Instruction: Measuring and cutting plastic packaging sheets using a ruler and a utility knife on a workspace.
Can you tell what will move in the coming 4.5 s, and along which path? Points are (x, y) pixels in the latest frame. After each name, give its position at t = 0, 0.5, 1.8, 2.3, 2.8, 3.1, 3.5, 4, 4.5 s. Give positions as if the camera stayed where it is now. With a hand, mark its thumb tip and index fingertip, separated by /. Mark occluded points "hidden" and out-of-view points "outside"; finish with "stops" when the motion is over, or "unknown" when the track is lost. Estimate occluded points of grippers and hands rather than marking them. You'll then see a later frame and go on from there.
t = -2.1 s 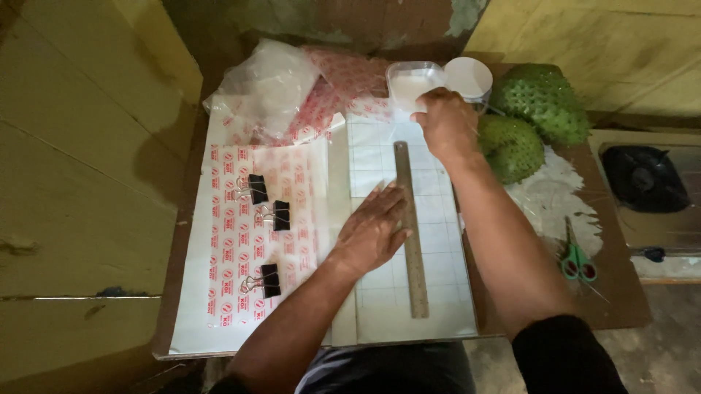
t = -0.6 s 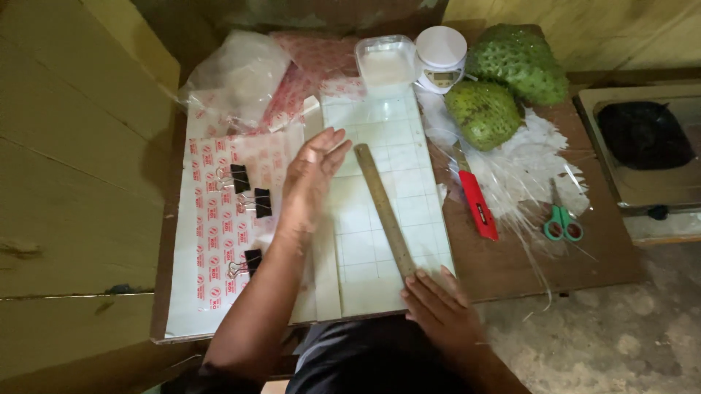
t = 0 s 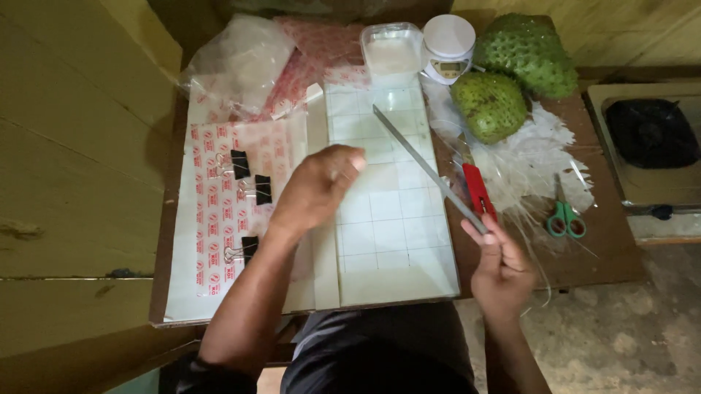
metal ruler: (430, 172) (438, 165) (455, 167) (462, 170) (457, 163) (453, 162) (452, 161) stops
stack of clear plastic strips held by a black binder clip: (262, 189) hidden (294, 204) (344, 205) (310, 176) (304, 179) (299, 182) (292, 184) (292, 185)
left hand: (361, 161)/(364, 155) (305, 203)/(295, 164) (311, 206)/(299, 189) (361, 213)/(345, 199) (311, 194)/(313, 161) (309, 200)/(314, 158) (300, 193)/(307, 167) (298, 198)/(296, 164) (288, 202)/(293, 165)
right hand: (488, 236)/(483, 218) (495, 242)/(491, 225) (499, 241)/(495, 225) (501, 244)/(498, 226) (499, 244)/(498, 225) (497, 242)/(497, 225) stops

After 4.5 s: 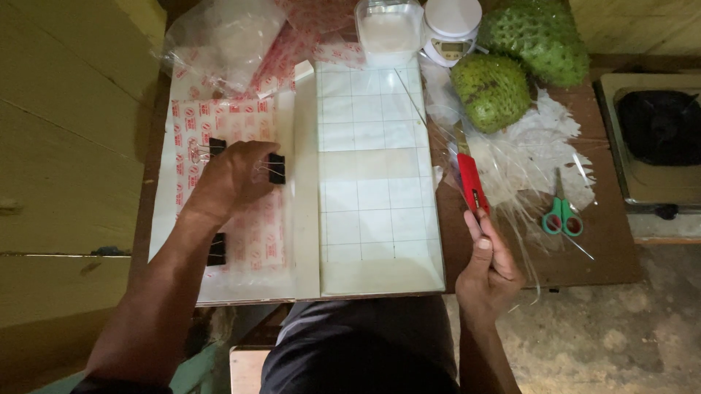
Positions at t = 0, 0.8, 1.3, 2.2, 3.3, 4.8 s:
metal ruler: (440, 153) (440, 154) (439, 154) (439, 155) (440, 158) (382, 177)
left hand: (271, 186)/(278, 148) (280, 187)/(279, 150) (271, 187)/(280, 153) (278, 184)/(282, 151) (267, 189)/(276, 150) (352, 170)/(365, 169)
right hand: (483, 239)/(484, 219) (481, 239)/(482, 220) (480, 238)/(481, 219) (479, 237)/(480, 218) (477, 239)/(479, 223) (374, 273)/(383, 251)

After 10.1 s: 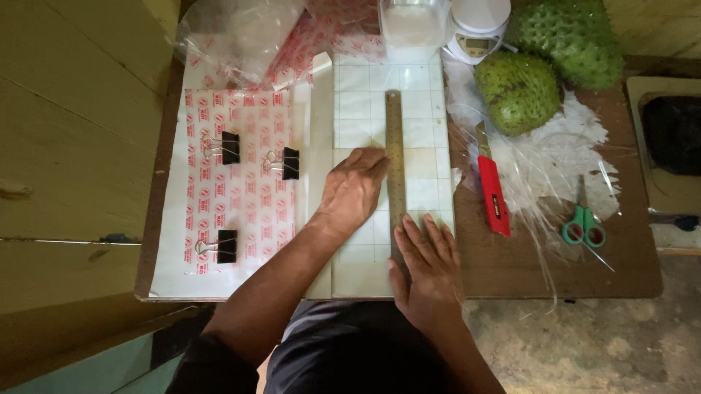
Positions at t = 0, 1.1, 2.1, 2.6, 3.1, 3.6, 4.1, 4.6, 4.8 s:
red utility knife: (492, 185) (492, 185) (492, 185) (492, 185) (492, 185) (483, 173) (479, 168) (412, 170) (417, 167)
left hand: (371, 170)/(386, 165) (370, 171)/(386, 166) (375, 171)/(386, 166) (374, 171)/(378, 184) (396, 197)/(380, 188) (393, 175)/(391, 171) (397, 177)/(393, 172) (391, 199)/(390, 168) (392, 197)/(389, 179)
right hand: (391, 260)/(397, 230) (391, 261)/(397, 229) (391, 260)/(397, 229) (392, 260)/(397, 230) (397, 259)/(402, 231) (483, 198)/(499, 167) (490, 220)/(482, 152) (420, 210)/(424, 173) (430, 209)/(427, 165)

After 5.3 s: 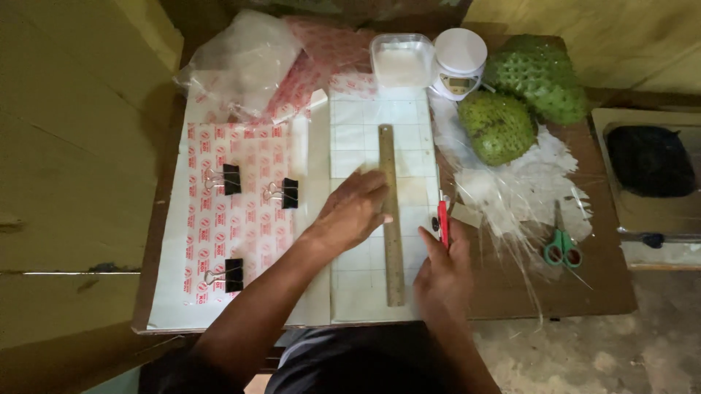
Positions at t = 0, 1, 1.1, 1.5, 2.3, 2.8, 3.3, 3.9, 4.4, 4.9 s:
red utility knife: (444, 219) (447, 219) (447, 218) (457, 215) (456, 216) (445, 219) (433, 210) (433, 208) (417, 203) (406, 203)
left hand: (393, 221)/(381, 201) (397, 214)/(392, 182) stops
right hand: (437, 261)/(421, 230) (420, 253)/(425, 231) (420, 252)/(425, 231) (427, 252)/(433, 227) (429, 251)/(439, 225) (424, 250)/(427, 225) (428, 250)/(417, 223) (432, 248)/(418, 222) (423, 249)/(415, 206) (408, 250)/(407, 205)

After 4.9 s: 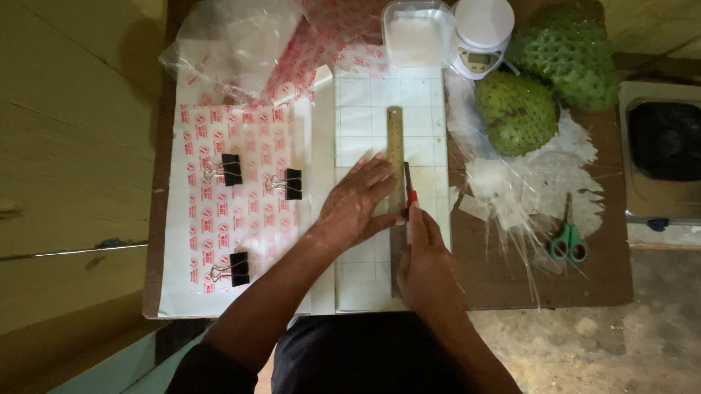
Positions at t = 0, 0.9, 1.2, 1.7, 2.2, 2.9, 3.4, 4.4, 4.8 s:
red utility knife: (413, 204) (413, 238) (423, 223) (412, 203) (424, 233) (412, 213) (470, 213) hidden hidden
right hand: (412, 248)/(413, 202) (419, 293)/(416, 245) (426, 267)/(428, 226) (410, 243)/(414, 202) (434, 288)/(427, 238) (415, 258)/(413, 221) (463, 252)/(473, 221) (420, 200)/(415, 169) (424, 202)/(422, 200)

